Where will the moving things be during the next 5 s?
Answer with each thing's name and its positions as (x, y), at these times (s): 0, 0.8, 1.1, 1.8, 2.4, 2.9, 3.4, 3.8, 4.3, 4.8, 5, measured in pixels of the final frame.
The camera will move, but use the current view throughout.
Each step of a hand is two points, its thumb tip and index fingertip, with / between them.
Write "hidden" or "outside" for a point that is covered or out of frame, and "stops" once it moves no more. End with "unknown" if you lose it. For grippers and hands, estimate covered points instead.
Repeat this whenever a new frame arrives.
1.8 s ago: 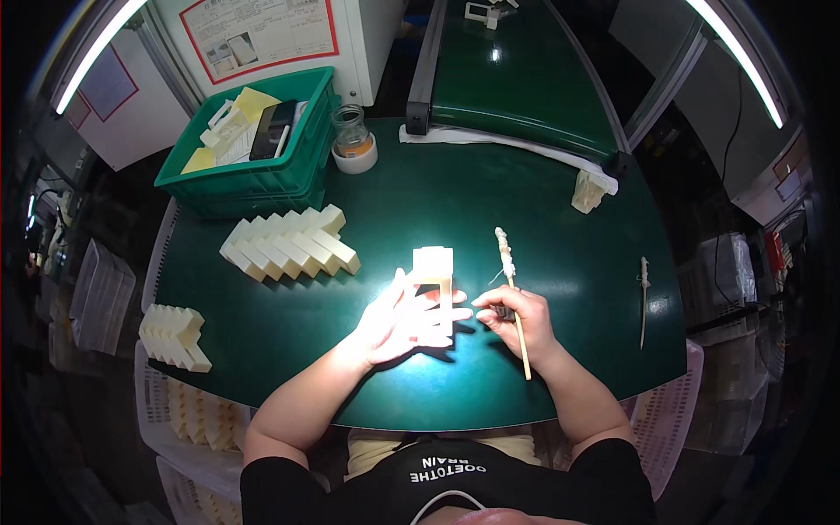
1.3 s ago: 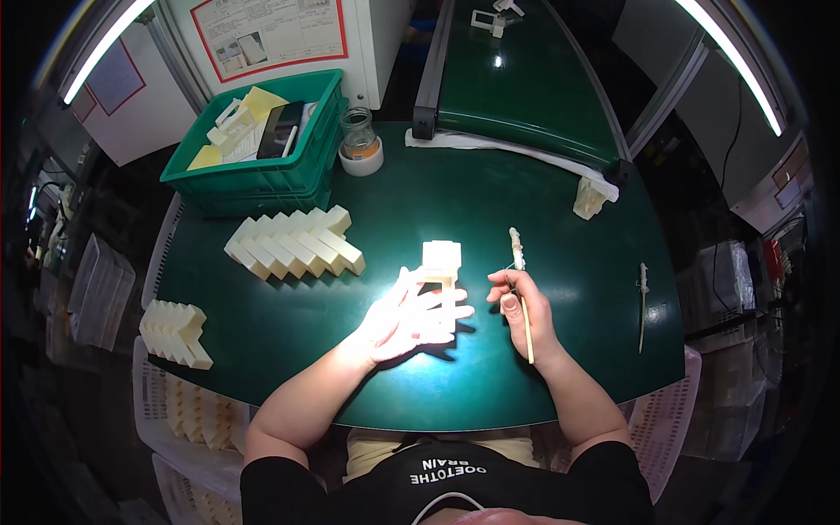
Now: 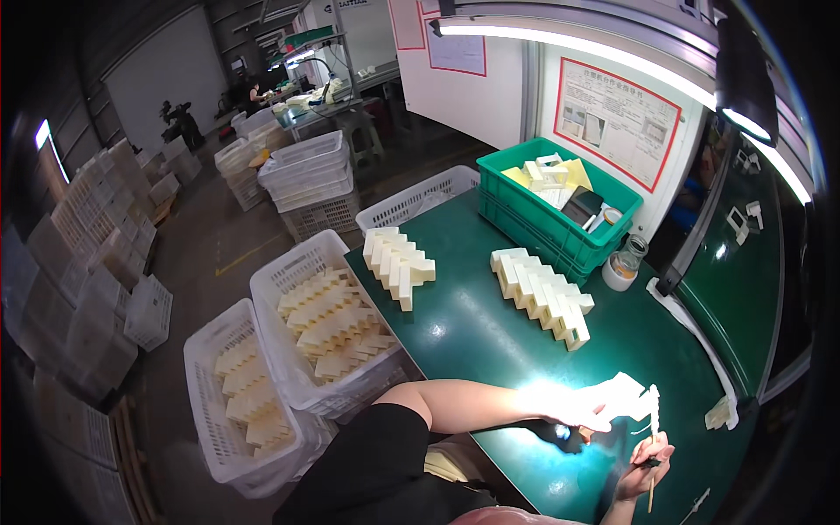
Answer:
cream plastic frame part: (617, 398) (622, 414) (603, 426) (407, 296) stops
cream plastic frame part: (718, 415) (718, 415) (718, 415) (718, 415) (714, 412) (711, 411) (627, 431) (612, 409) stops
wooden stick with long white cloth wrap: (654, 444) (682, 449) (664, 442) (644, 441) (725, 398) (693, 422) (650, 447) (668, 439) (653, 436) (651, 442) (632, 451)
black utility knife: (647, 463) (675, 466) (661, 457) (636, 452) hidden hidden (663, 442) (681, 437) (670, 430) (662, 440) (665, 446)
left hand: (607, 430)/(596, 421) (606, 443)/(636, 417) (585, 414)/(585, 401) (414, 322)/(398, 304) (628, 440)/(633, 432) (611, 432)/(615, 424) (600, 453)/(625, 415) (602, 380)/(616, 408) (604, 375)/(621, 414) (602, 414)/(606, 414) (602, 434)/(601, 422)
right hand: (672, 452)/(644, 461) (690, 450)/(673, 459) (685, 437)/(658, 446) (665, 433)/(633, 442) (707, 395)/(723, 382) (717, 409)/(730, 402) (650, 435)/(644, 434) (685, 455)/(652, 429) (680, 442)/(642, 422) (668, 446)/(634, 447) (647, 441)/(619, 452)

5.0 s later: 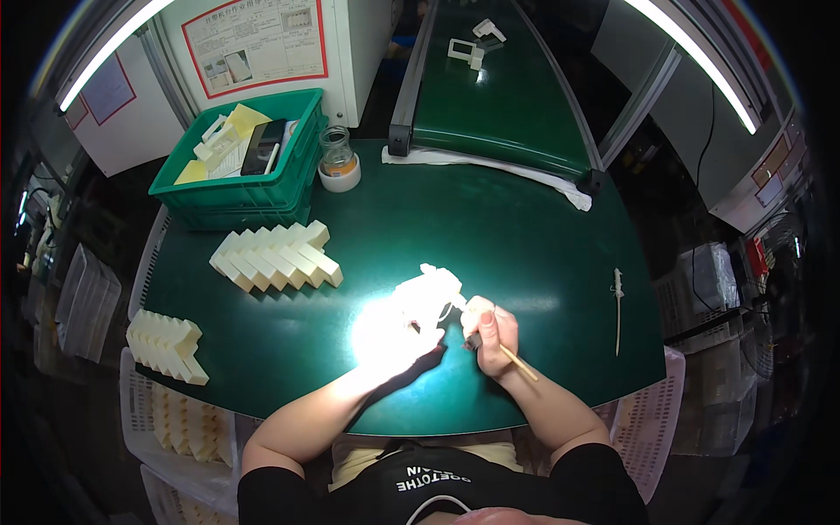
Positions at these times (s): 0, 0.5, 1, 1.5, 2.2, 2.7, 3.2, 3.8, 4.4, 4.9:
cream plastic frame part: (428, 297) (434, 306) (431, 305) (449, 293) (205, 364) (207, 368) (208, 371) hidden hidden hidden
wooden stick with long white cloth wrap: (483, 328) (507, 309) (510, 312) (543, 293) (497, 287) (425, 260) (265, 270) (496, 278) (623, 352) (584, 456)
black utility knife: (504, 316) (525, 320) (529, 313) (556, 304) (484, 296) (439, 327) stops
interlocked row of cream plastic parts: (276, 257) (276, 257) (276, 257) (276, 257) (276, 257) (276, 259) (216, 265) (218, 279) stops
pink perforated plastic basket: (647, 425) (647, 425) (647, 425) (647, 425) (647, 425) (647, 425) (647, 425) (647, 425) (647, 425) (621, 446)
left hand: (440, 331)/(431, 319) (436, 339)/(433, 330) (438, 338)/(433, 326) (449, 329)/(438, 290) (224, 381)/(216, 370) (232, 282)/(211, 256) (178, 258)/(180, 260) (260, 228)/(274, 202) (471, 404)/(495, 385) (548, 423)/(570, 417)
right hand: (486, 312)/(471, 336) (534, 291)/(507, 331) (524, 283)/(513, 333) (558, 285)/(536, 303) (494, 268)/(481, 288) (403, 272)/(396, 255) (247, 288)/(248, 264) (465, 293)/(478, 283) (597, 353)/(611, 349) (576, 455)/(577, 456)

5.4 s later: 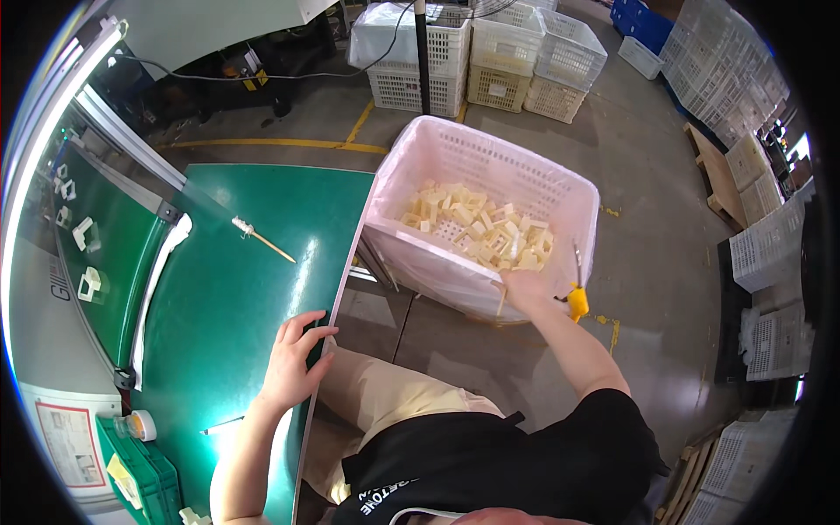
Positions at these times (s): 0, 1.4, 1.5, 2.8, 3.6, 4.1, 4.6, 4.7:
wooden stick with long white cloth wrap: hidden (373, 326) (352, 321) (266, 323) (267, 316) (268, 303) (231, 338) (228, 337)
pink perforated plastic basket: (482, 219) (488, 268) stops
bunch of cream plastic frame parts: hidden hidden hidden hidden hidden (442, 245) (229, 265) (220, 266)
left hand: (328, 360)/(333, 333) (375, 362)/(379, 382) (359, 355)/(366, 376) (296, 339)/(320, 355) (298, 338)/(320, 352) (297, 333)/(321, 346) (260, 349)/(291, 352) (258, 347)/(288, 351)
right hand: (496, 286)/(509, 284) (422, 346)/(390, 317) (431, 330)/(409, 300) (436, 283)/(425, 254) (433, 275)/(422, 276) (462, 242)/(452, 221) (233, 257)/(218, 233) (223, 257)/(209, 229)

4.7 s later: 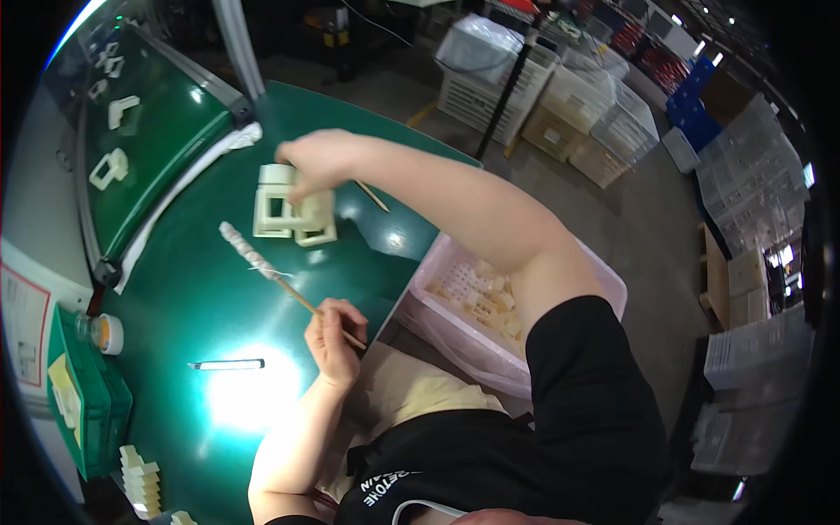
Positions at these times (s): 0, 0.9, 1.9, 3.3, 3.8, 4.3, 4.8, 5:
wooden stick with long white cloth wrap: (289, 287) (298, 284) (303, 281) (304, 280) (306, 281) (308, 286) (327, 278) (327, 272)
bunch of cream plastic frame parts: (293, 207) (241, 176) stops
bunch of cream plastic frame parts: hidden hidden (433, 306) (308, 201) stops
left hand: (326, 309)/(352, 320) (331, 305)/(350, 325) (337, 304)/(357, 321) (337, 305)/(360, 322) (341, 306)/(360, 327) (346, 311)/(370, 326) (354, 303)/(378, 317) (357, 301)/(380, 316)
right hand: (298, 199)/(288, 164) (432, 327)/(413, 312) (448, 318)/(437, 307) (460, 240)/(458, 234) (448, 315)/(446, 292) (495, 353)/(462, 338) (487, 342)/(472, 336) (489, 341)/(480, 337)

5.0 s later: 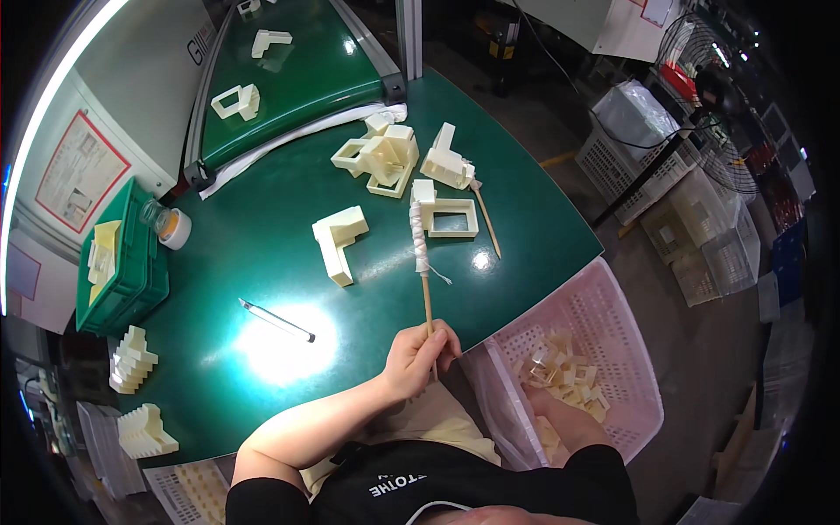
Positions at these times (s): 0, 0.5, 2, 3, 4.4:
wooden stick with long white cloth wrap: (425, 289) (418, 284) (396, 289) (395, 288) (283, 413)
bunch of cream plastic frame parts: (535, 371) (555, 374) (363, 219) stops
bunch of cream plastic frame parts: hidden hidden (549, 365) (538, 359) (356, 145)
left hand: (440, 331)/(452, 353) (436, 324)/(451, 348) (420, 329)/(430, 350) (421, 328)/(429, 350) (290, 419)/(319, 432)
right hand: (522, 406)/(517, 399) (561, 400)/(561, 382) (542, 382)/(561, 360) (536, 372)/(544, 358) (365, 183)/(357, 143)

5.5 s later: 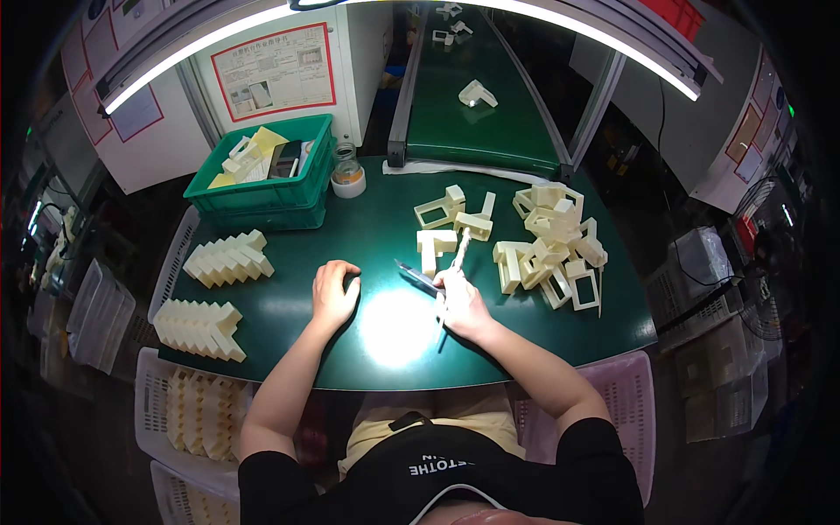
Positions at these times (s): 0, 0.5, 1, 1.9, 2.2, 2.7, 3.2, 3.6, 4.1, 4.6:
wooden stick with long white cloth wrap: (453, 276) (460, 237) (479, 232) (492, 271) (460, 276) (363, 136) (362, 138) (461, 238) (475, 255) (452, 281)
black utility knife: (420, 278) (434, 217) (453, 211) (468, 293) stops
cream plastic frame part: (434, 248) (446, 228) (497, 213) (487, 234) (439, 240) (390, 272) (394, 275) (404, 283) (402, 285) (393, 278)
left hand: (357, 281)/(354, 272) (409, 256)/(405, 228) (493, 380)/(519, 347) (394, 304)/(408, 294) (390, 266)/(410, 265) (368, 255)/(403, 260) (365, 255)/(411, 262) (377, 265)/(423, 273) (384, 270)/(425, 277) (411, 305)/(406, 281)
right hand: (437, 293)/(440, 280) (443, 239)/(454, 234) (462, 238)/(470, 229) (481, 281)/(484, 267) (444, 280)/(445, 274) (349, 137)/(358, 141) (349, 133)/(356, 134) (452, 223)/(449, 226) (471, 244)/(465, 244) (449, 279)/(446, 278)

